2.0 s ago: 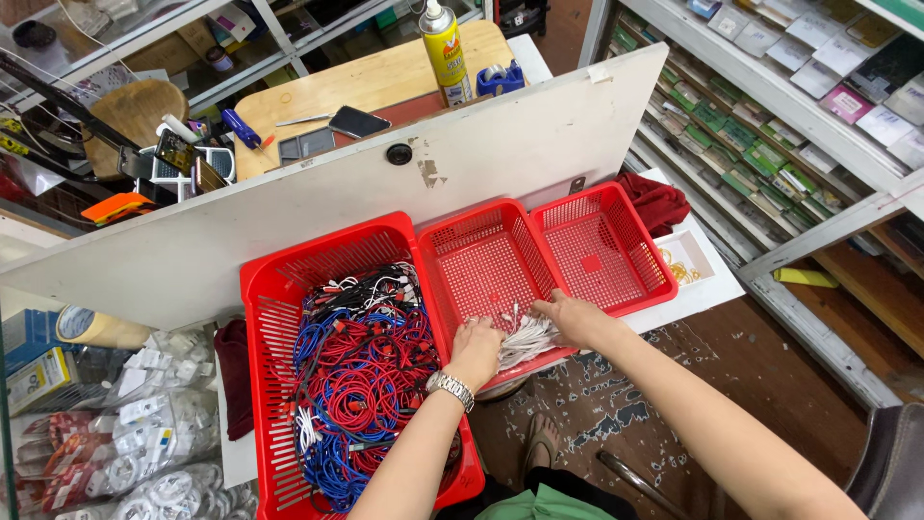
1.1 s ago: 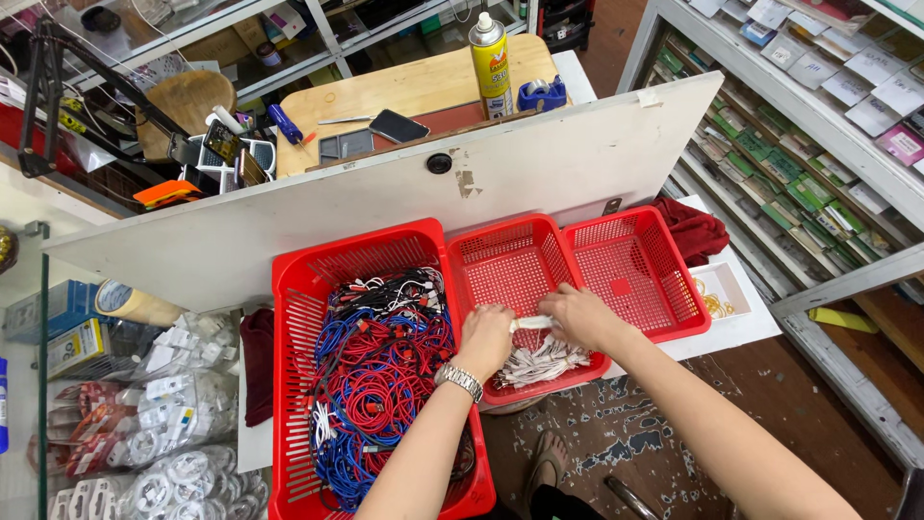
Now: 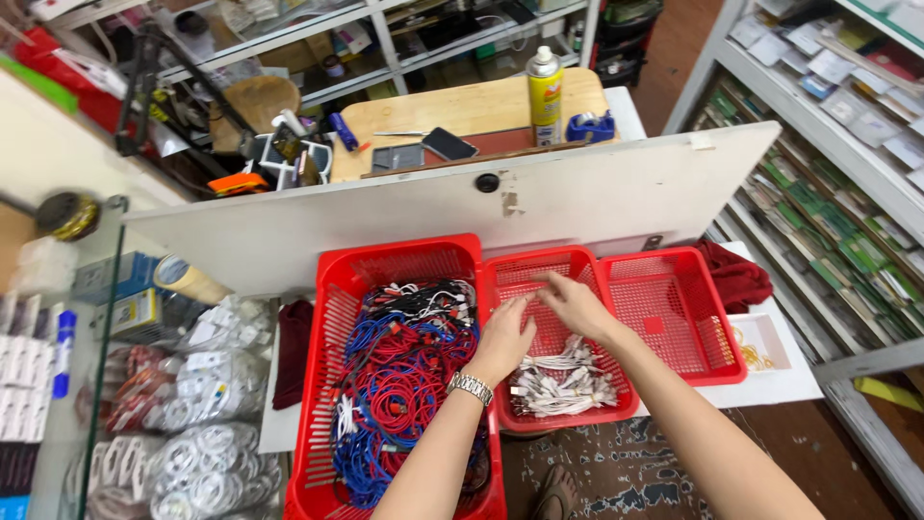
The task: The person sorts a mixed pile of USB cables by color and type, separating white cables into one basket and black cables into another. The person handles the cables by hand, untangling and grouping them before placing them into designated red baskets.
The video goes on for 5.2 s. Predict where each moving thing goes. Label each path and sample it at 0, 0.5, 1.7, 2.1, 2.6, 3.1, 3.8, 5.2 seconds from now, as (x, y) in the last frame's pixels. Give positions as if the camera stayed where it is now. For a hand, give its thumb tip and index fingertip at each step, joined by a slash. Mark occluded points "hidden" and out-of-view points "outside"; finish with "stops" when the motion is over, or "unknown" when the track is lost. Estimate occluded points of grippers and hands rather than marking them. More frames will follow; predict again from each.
bundle of black USB cables: hidden hidden hidden (403, 254) (422, 245) (386, 296) (310, 321) (358, 311)
left hand: (532, 319)/(531, 295) (361, 325)/(362, 314) (403, 351)/(398, 323) (386, 322)/(391, 313) (418, 283)/(429, 271) (378, 286)/(384, 272) (305, 297)/(315, 296) (336, 288)/(351, 274)
right hand: (540, 291)/(532, 277) (437, 302)/(435, 292) (408, 305)/(409, 292) (404, 262)/(404, 261) (418, 233)/(422, 238) (417, 325)/(412, 340) (434, 369)/(431, 363) (401, 344)/(403, 351)

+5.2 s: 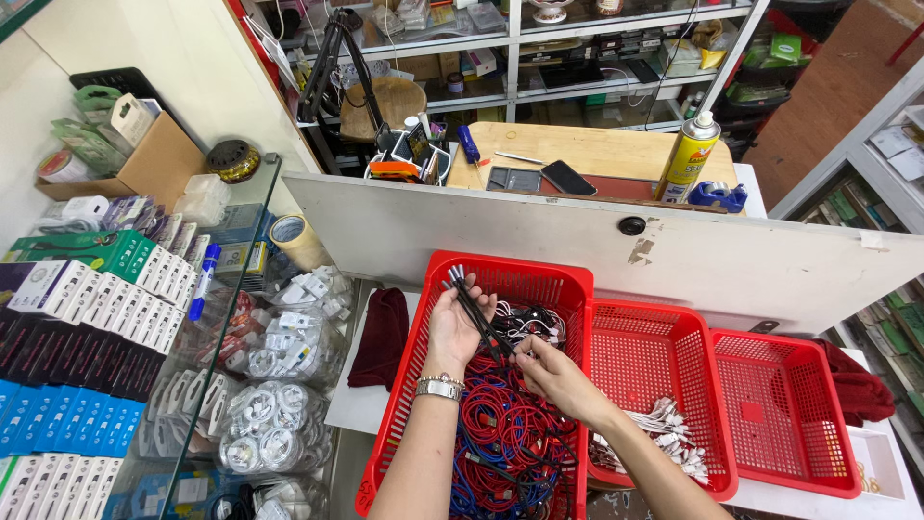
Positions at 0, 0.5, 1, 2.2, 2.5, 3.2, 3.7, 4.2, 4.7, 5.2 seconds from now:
bundle of black USB cables: (478, 313) (533, 317) (538, 324) (457, 324) (504, 318) (517, 333) (517, 319) (475, 320) (451, 340) (452, 331)
left hand: (455, 286)/(474, 277) (527, 307)/(539, 322) (556, 302)/(561, 316) (459, 304)/(468, 305) (502, 288)/(521, 293) (515, 303)/(532, 307) (518, 302)/(532, 305) (453, 294)/(462, 298) (451, 306)/(462, 313) (451, 301)/(462, 305)
right hand: (519, 356)/(517, 364) (532, 305)/(516, 303) (546, 272)/(525, 276) (519, 255)/(519, 262) (547, 261)/(544, 269) (591, 297)/(583, 296) (531, 314)/(537, 308) (488, 340)/(494, 344) (523, 313)/(522, 311) (519, 322)/(521, 319)

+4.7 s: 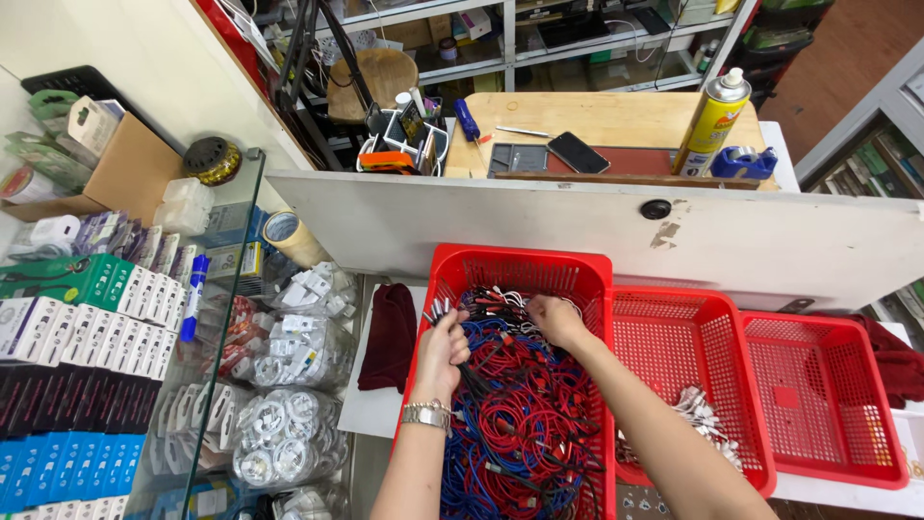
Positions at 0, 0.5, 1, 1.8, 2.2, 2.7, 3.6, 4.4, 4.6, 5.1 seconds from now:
bundle of black USB cables: (455, 347) (455, 337) (480, 310) (510, 320) (505, 313) (435, 335) (450, 347) (451, 339) (447, 342) (440, 335)
left hand: (452, 310)/(464, 317) (451, 304)/(464, 308) (467, 278)/(479, 285) (492, 281)/(504, 286) (481, 274)/(493, 281) (415, 294)/(425, 300) (442, 311)/(451, 319) (440, 304)/(448, 309) (435, 308)/(443, 312) (432, 304)/(439, 311)
right hand: (531, 308)/(530, 306) (527, 318)/(529, 314) (510, 287)/(509, 287) (534, 337)/(544, 329) (516, 330)/(510, 313) (537, 334)/(532, 327) (489, 312)/(495, 300) (523, 283)/(525, 252) (544, 325)/(551, 312) (540, 318)/(546, 304)

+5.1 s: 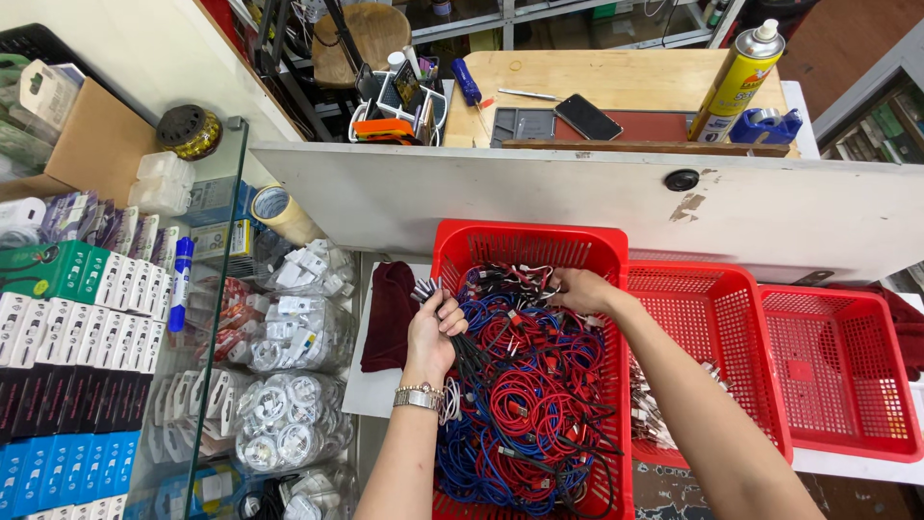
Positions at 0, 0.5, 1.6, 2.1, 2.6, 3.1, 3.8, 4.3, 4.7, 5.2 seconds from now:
bundle of black USB cables: (448, 324) (446, 333) (449, 328) (451, 331) (460, 309) (467, 310) (431, 333) (445, 312) (488, 301) (439, 328)
left hand: (437, 290)/(445, 298) (432, 295)/(440, 302) (436, 292)/(443, 301) (439, 292)/(446, 298) (446, 279)/(458, 281) (455, 283)/(466, 288) (414, 293)/(423, 305) (430, 279)/(439, 287) (475, 254)/(487, 271) (422, 289)/(434, 305)
right hand: (552, 301)/(556, 285) (517, 288)/(514, 264) (544, 316)/(546, 288) (510, 283)/(509, 277) (467, 270)/(473, 271) (485, 334)/(481, 305) (506, 290)/(497, 281) (499, 253)/(501, 253) (516, 260)/(524, 262) (521, 302)/(530, 275)

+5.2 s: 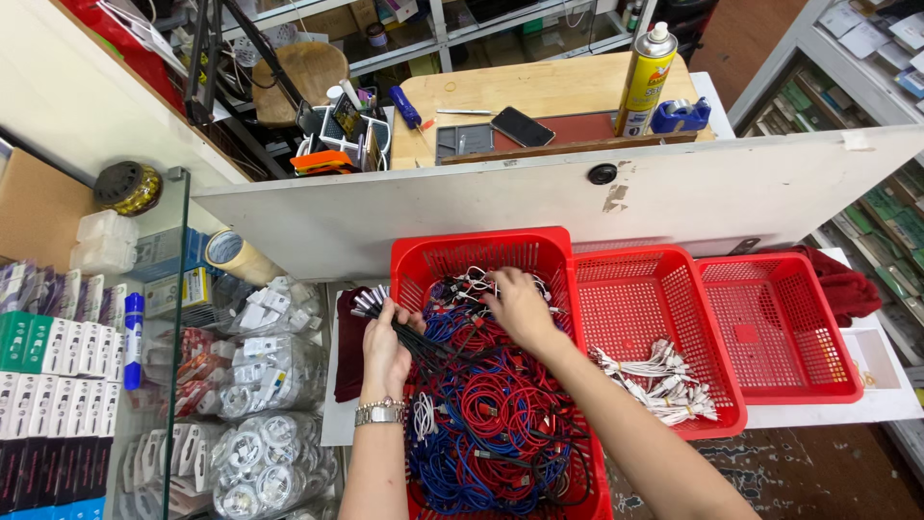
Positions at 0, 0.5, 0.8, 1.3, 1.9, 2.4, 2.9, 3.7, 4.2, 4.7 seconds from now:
bundle of black USB cables: (407, 335) (403, 343) (406, 340) (408, 340) (430, 328) (446, 325) (510, 305) (657, 297) (732, 318) (764, 351)
left hand: (386, 300)/(399, 313) (391, 303)/(397, 314) (393, 301)/(399, 313) (395, 303)/(403, 315) (418, 289)/(429, 299) (432, 287)/(440, 296) (471, 257)/(487, 266) (667, 258)/(669, 279) (739, 319)/(737, 322) (801, 331)/(793, 343)
right hand: (483, 300)/(489, 274) (469, 330)/(466, 319) (477, 300)/(477, 293) (538, 302)/(521, 290) (538, 296)/(533, 293) (483, 285)/(477, 268) (542, 349)/(526, 330) (734, 316)/(712, 287) (748, 287)/(744, 279) (856, 326)/(846, 315)

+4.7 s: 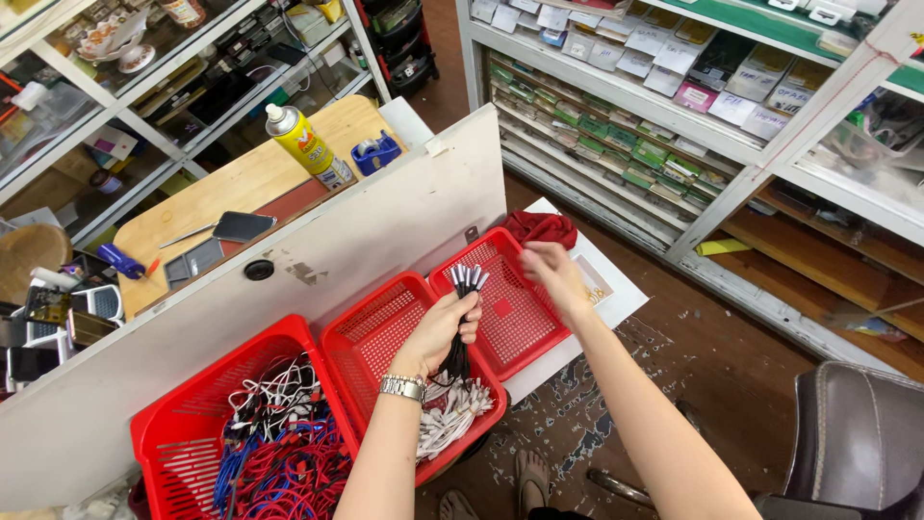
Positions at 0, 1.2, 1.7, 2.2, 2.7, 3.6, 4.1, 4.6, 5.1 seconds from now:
bundle of black USB cables: (461, 325) (477, 311) (482, 313) (462, 313) (367, 354) (290, 384) (288, 411) (310, 402) (294, 378)
yellow rubber band: hidden hidden (574, 280) (478, 284) (383, 321) (302, 386) (312, 375) (316, 399) hidden
left hand: (476, 294)/(475, 306) (481, 279)/(484, 289) (485, 279)/(487, 290) (473, 284)/(467, 296) (371, 322)/(370, 338) (299, 383)/(306, 386) (280, 399)/(289, 390) (328, 403)/(328, 393) (242, 352)/(257, 347)
right hand: (530, 259)/(529, 251) (576, 282)/(582, 283) (575, 278)/(576, 279) (482, 284)/(483, 286) (387, 319)/(389, 324) (300, 390)/(297, 365) (347, 350)/(315, 341) (305, 387)/(306, 360) (337, 410)/(349, 409)

